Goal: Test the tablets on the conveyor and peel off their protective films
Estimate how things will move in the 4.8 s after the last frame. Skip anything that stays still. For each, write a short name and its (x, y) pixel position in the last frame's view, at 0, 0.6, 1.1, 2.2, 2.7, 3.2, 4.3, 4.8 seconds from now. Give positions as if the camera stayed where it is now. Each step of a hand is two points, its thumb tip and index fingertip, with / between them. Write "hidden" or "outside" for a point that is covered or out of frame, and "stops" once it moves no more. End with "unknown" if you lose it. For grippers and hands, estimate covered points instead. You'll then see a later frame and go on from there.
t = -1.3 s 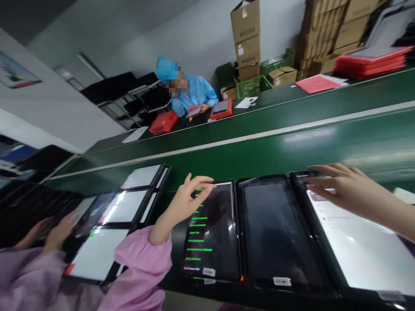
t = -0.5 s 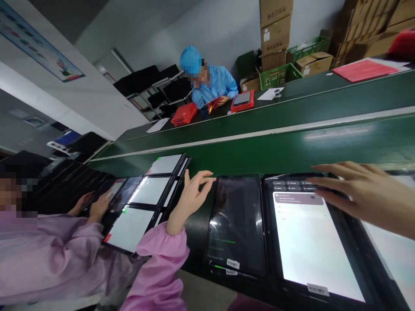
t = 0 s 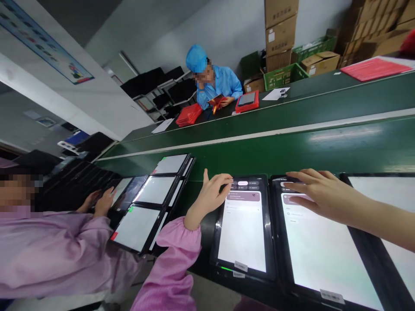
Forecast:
black tray of three tablets: (318, 242) (318, 242) (318, 242) (316, 235) (300, 186) (289, 150) (359, 154) (359, 154)
left hand: (227, 183)/(231, 182) (228, 185)/(230, 182) (229, 186)/(230, 182) (212, 211)/(214, 212) unknown
right hand: (290, 196)/(282, 187) outside/(409, 166) outside/(390, 193) unknown

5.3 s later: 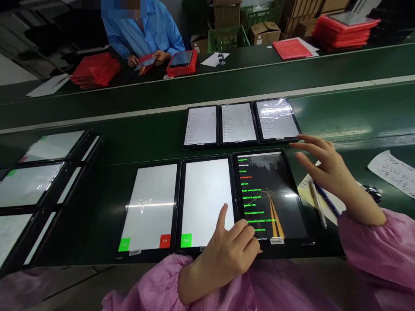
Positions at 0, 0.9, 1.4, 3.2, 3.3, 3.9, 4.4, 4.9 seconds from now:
clear protective film: (269, 195) (269, 195) (268, 167) (260, 226) (263, 238) (281, 261) (266, 200) (266, 200)
clear protective film: (206, 201) (206, 201) (206, 201) (206, 201) (206, 201) (209, 201) (192, 140) (187, 139)
left hand: (261, 239)/(249, 247) (259, 189)/(251, 194) (244, 151)/(239, 154) (214, 209)/(203, 212) (209, 241)/(191, 239) (184, 243)/(181, 251) (153, 137)/(134, 141) (123, 145)/(115, 157)
right hand: (295, 155)/(285, 148) (318, 191)/(308, 170) (304, 243)/(309, 218) (283, 252)/(271, 255) (309, 271)/(282, 263) (321, 291)/(302, 278) (267, 197)/(268, 173) (248, 165)/(247, 151)

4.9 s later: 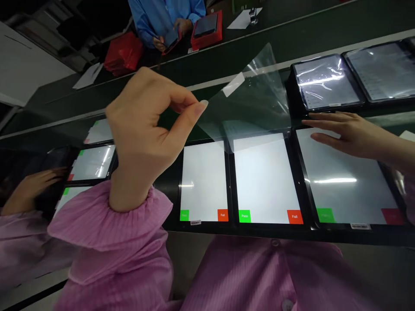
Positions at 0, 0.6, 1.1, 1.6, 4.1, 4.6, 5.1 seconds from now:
clear protective film: (250, 102) (263, 185) (265, 210) hidden hidden (266, 207) (264, 178)
clear protective film: (204, 181) (204, 181) (204, 181) (204, 181) hidden hidden (170, 134)
left hand: (200, 100)/(193, 115) (245, 238)/(248, 228) (197, 146)/(201, 144) (206, 183)/(210, 181) unknown
right hand: (318, 135)/(303, 123) (267, 141)/(279, 157) (319, 265)/(283, 253) unknown

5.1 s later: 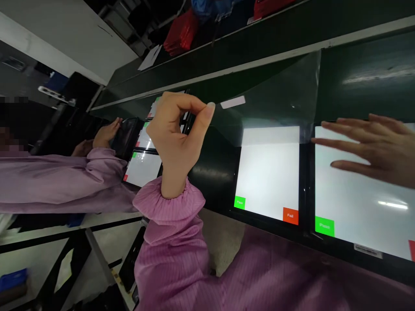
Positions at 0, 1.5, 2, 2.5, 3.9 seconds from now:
clear protective film: (272, 102) (242, 201) (243, 189) (244, 175) (260, 172)
left hand: (216, 104)/(207, 114) (245, 232)/(245, 230) unknown
right hand: (338, 171)/(314, 140) (267, 223)/(259, 218) unknown

